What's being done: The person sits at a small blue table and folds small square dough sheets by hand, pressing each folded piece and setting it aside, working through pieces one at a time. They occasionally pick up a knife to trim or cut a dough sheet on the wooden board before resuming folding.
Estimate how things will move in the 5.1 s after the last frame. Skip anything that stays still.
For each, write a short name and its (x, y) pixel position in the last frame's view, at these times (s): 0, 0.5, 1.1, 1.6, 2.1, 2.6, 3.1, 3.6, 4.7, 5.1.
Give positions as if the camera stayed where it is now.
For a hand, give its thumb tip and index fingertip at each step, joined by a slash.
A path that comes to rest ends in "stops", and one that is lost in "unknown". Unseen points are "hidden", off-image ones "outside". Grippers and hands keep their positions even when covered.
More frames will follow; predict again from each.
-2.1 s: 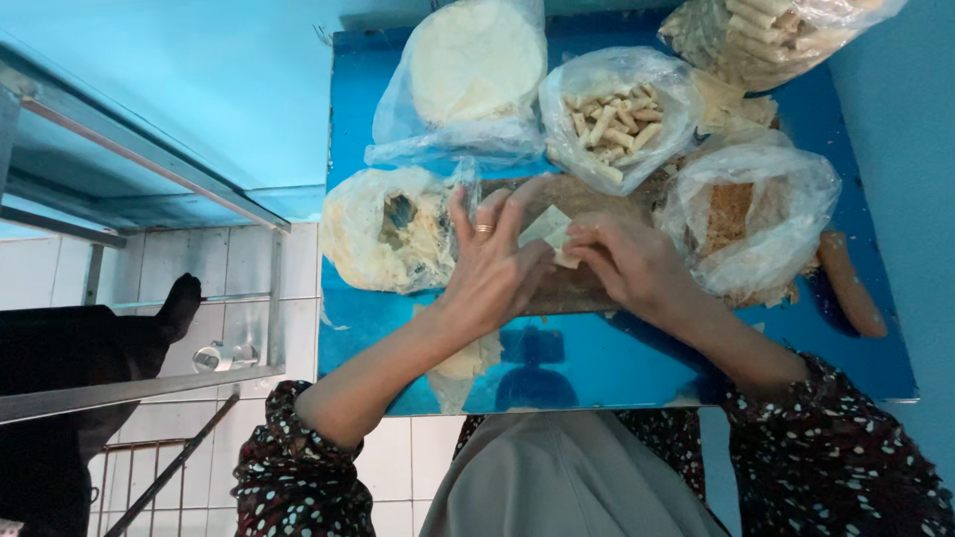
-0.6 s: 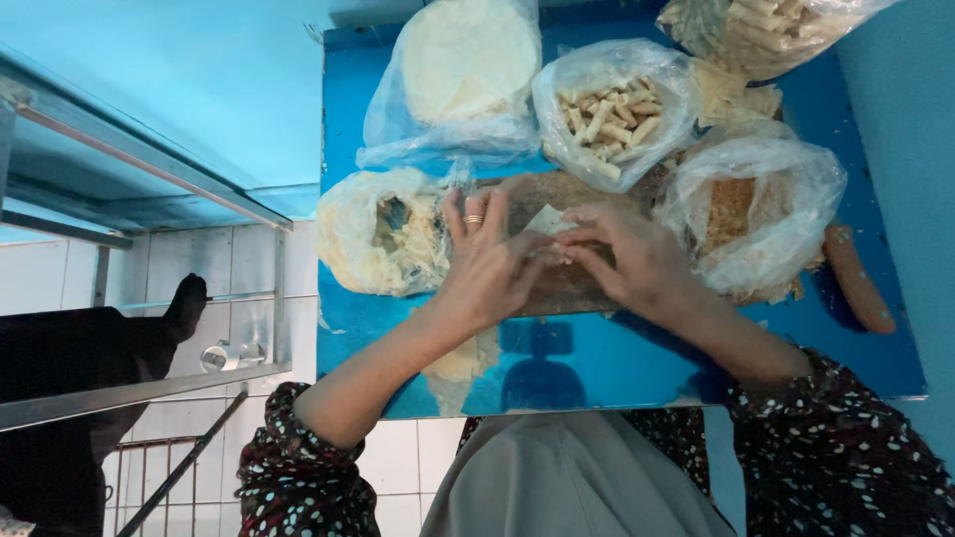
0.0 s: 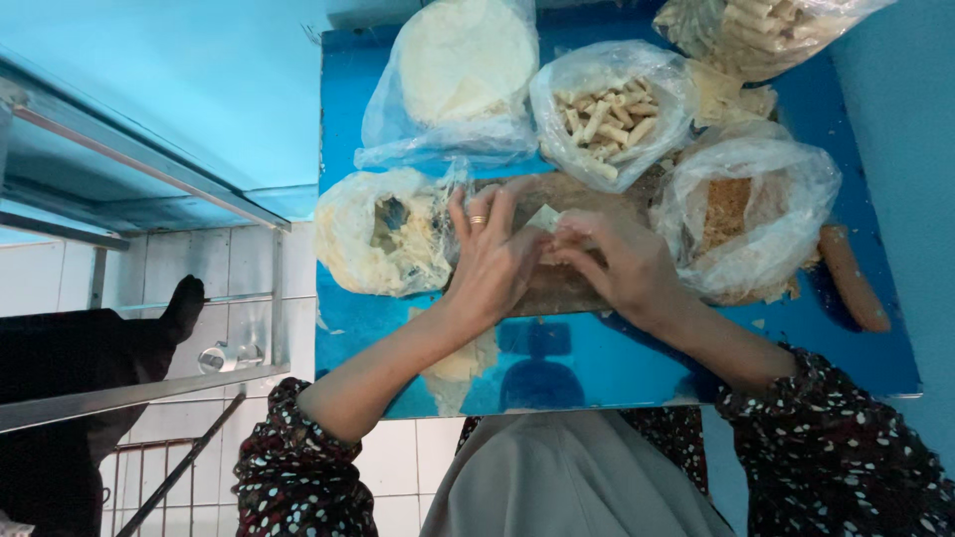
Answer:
small pale dough sheet: (543, 218) (543, 218) (543, 218) (581, 261) (580, 276) (565, 288) (552, 266) (572, 268) stops
left hand: (539, 248)/(544, 238) (540, 244)/(538, 235) (534, 256)/(525, 218) (549, 275)/(541, 262) (560, 296)/(551, 279) (530, 285)/(517, 250) (527, 282)/(517, 254) (532, 281)/(527, 275) (546, 281)/(550, 269) (552, 281)/(549, 268)
right hand: (561, 253)/(566, 219) (561, 233)/(573, 203) (566, 216)/(563, 184) (633, 108)/(647, 46) (717, 213)/(734, 170) (734, 213)/(767, 155) (562, 308)/(547, 279) (606, 274)/(606, 223) (587, 278)/(598, 238) (580, 279)/(582, 256)

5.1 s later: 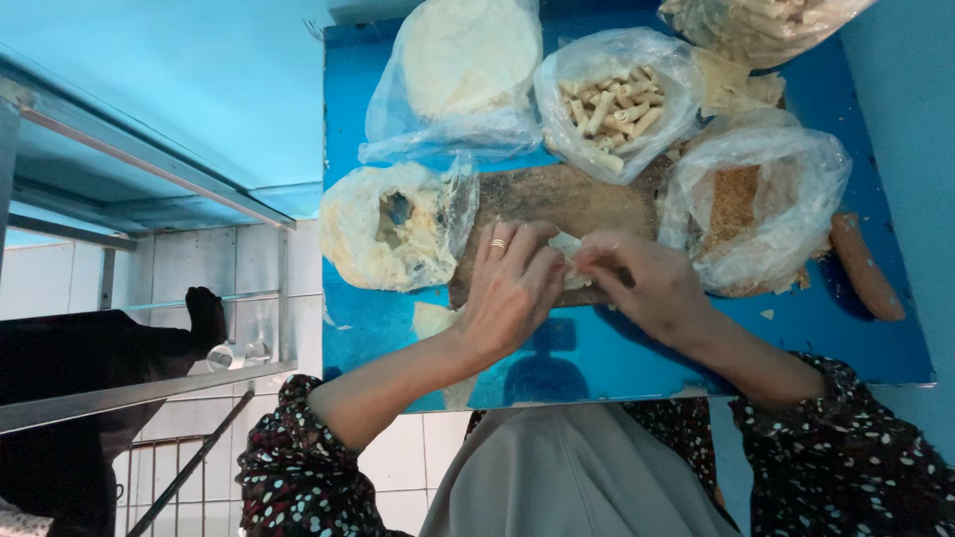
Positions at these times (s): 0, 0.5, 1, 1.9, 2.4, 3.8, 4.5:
small pale dough sheet: (570, 260) (569, 260) (565, 255) (567, 248) (561, 243) (559, 233) (556, 225)
left hand: (557, 273)/(554, 260) (552, 279)/(550, 268) (548, 266)/(547, 255) (555, 270)/(552, 258) (552, 266)/(555, 257) (543, 255)/(545, 239) (525, 233)/(536, 186)
right hand: (585, 271)/(587, 248) (587, 303)/(586, 239) (577, 263)/(579, 241) (605, 244)/(607, 197) (580, 266)/(581, 244) (575, 238)/(576, 224) (573, 208)/(561, 174)

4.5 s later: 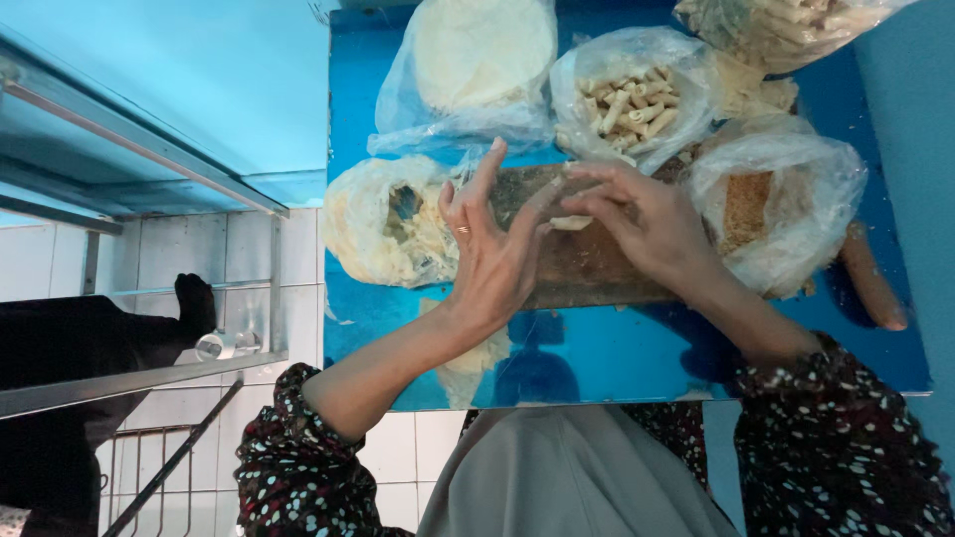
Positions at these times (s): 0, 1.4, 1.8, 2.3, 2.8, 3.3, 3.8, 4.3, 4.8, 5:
small pale dough sheet: (569, 222) (581, 249) (577, 236) (586, 253) (589, 252) (612, 257) hidden hidden hidden hidden
pile of dough sheet scraps: (467, 365) (467, 365) (467, 365) (467, 365) (467, 365) (467, 365) (467, 365) (467, 365) (489, 340) (493, 353)
knife with brown wooden handle: (857, 248) (857, 248) (857, 248) (857, 248) (865, 233) (911, 245) (892, 245) (873, 250) stops
left hand: (537, 229)/(552, 183) (576, 260)/(581, 242) (569, 249)/(571, 225) (568, 261)/(571, 247) (582, 265)/(584, 243) (594, 269)/(599, 257) (651, 160)/(654, 144) (544, 306)/(533, 287) (483, 349)/(455, 335) (480, 374)/(470, 346)
right hand: (587, 206)/(575, 172) (595, 253)/(580, 211) (599, 242)/(608, 173) (719, 226)/(741, 162) (873, 278)/(895, 220) (910, 282)/outside (887, 287)/outside outside (677, 312)/(683, 288) (591, 354)/(585, 292)

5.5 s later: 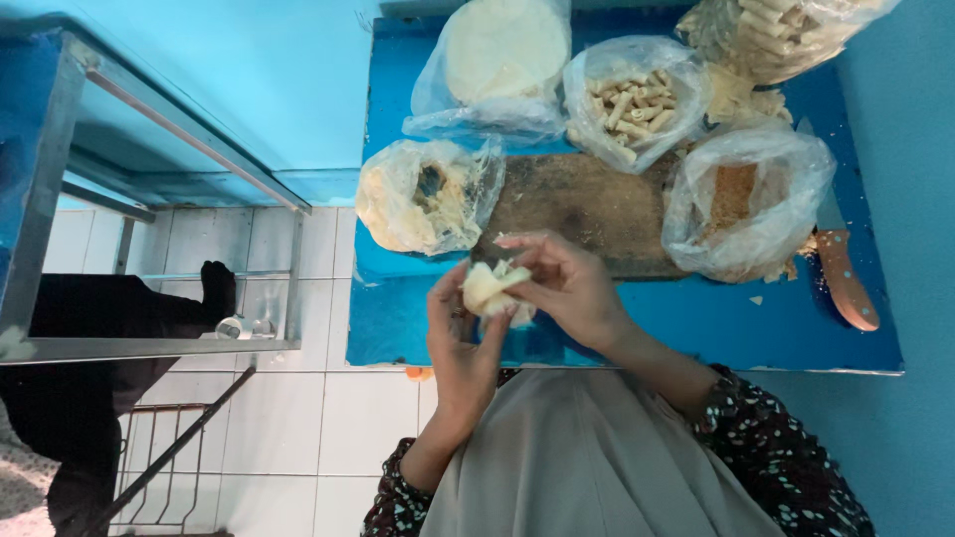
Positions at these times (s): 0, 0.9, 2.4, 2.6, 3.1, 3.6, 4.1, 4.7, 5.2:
pile of dough sheet scraps: (497, 291) (650, 297) (481, 272) stops
ragged pale dough sheet: hidden hidden (541, 276) (573, 260) (572, 247) (594, 240) (609, 205) (562, 212) (563, 211)
left hand: (510, 311)/(468, 264) (457, 309)/(434, 286) (522, 274)/(510, 233) (539, 271)/(541, 252) (555, 235)/(573, 208) (535, 220)/(572, 201) (544, 245)/(526, 194) (530, 262)/(536, 236) (540, 271)/(549, 232)
right hand: (512, 285)/(505, 241) (672, 287)/(670, 233) (548, 255)/(528, 217) (590, 236)/(570, 199) (607, 238)/(601, 189) (626, 229)/(617, 178) (616, 205)/(638, 146) (576, 235)/(563, 190) (578, 222)/(571, 190)

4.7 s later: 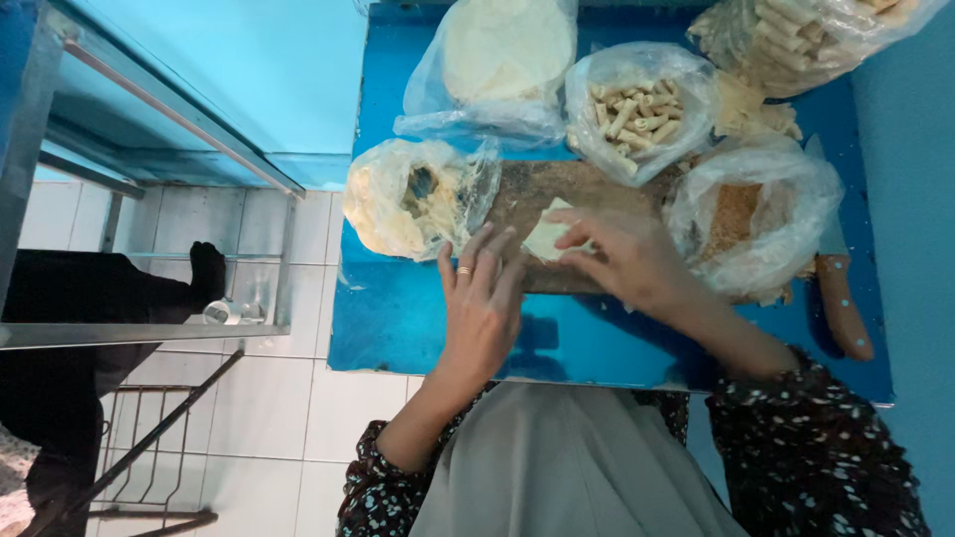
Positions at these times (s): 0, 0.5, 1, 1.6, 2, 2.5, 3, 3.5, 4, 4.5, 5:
ragged pale dough sheet: (551, 233) (553, 228) (557, 227) (574, 232) (573, 238) (569, 240) stops
left hand: (515, 281)/(522, 255) (525, 289)/(537, 250) (531, 286)/(539, 241) (540, 289)/(548, 252) (523, 293)/(533, 263) (528, 292)/(542, 263) (533, 301)/(541, 273) (531, 304)/(540, 278) (534, 285)/(547, 261) (535, 285)/(550, 268) (528, 295)/(533, 279)
right hand: (564, 256)/(552, 210) (568, 240)/(562, 206) (574, 231)/(581, 195) (642, 187)/(667, 147) (569, 292)/(558, 268) (596, 256)/(595, 226) (585, 230)/(588, 192) (595, 240)/(597, 196) (587, 252)/(579, 225) (586, 262)/(576, 241) (586, 277)/(580, 252)

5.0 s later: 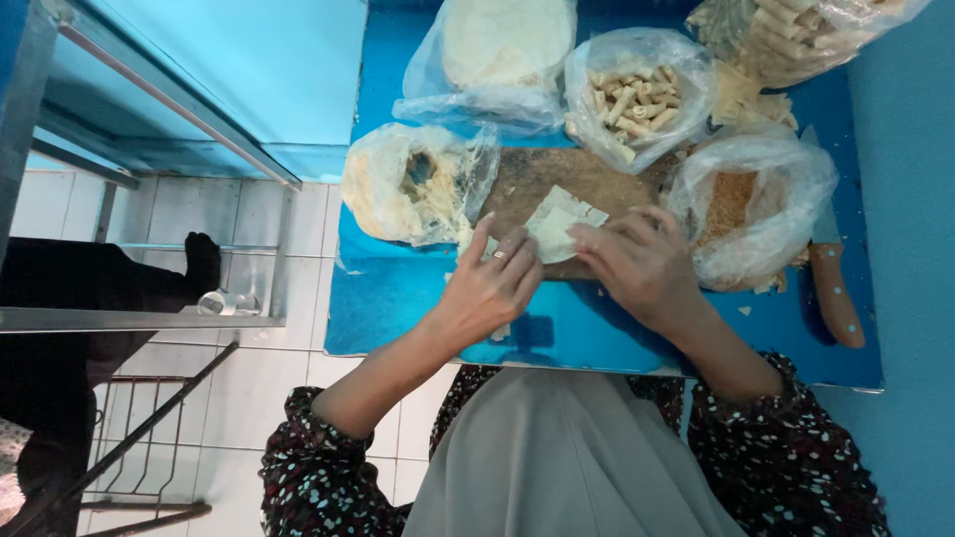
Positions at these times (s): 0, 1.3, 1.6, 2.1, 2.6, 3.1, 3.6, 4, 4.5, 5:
ragged pale dough sheet: (563, 225) (530, 227) (549, 230) (554, 218) (542, 212) (555, 223) (557, 221) (560, 222) (557, 219) (555, 229)
left hand: (523, 277)/(529, 261) (588, 302)/(572, 259) (581, 308)/(559, 243) (583, 308)/(555, 236) (580, 316)/(562, 247) (574, 314)/(556, 244) (573, 318)/(553, 244) (579, 328)/(554, 249) (584, 294)/(562, 243) (524, 263)/(508, 246)
right hand: (581, 258)/(575, 232) (438, 170)/(411, 161) (512, 171)/(454, 175) (580, 216)/(553, 202) (569, 236)/(558, 194) (592, 233)/(554, 195) (596, 203)/(561, 155) (727, 188)/(737, 160) (705, 220)/(721, 185) (592, 245)/(610, 219)

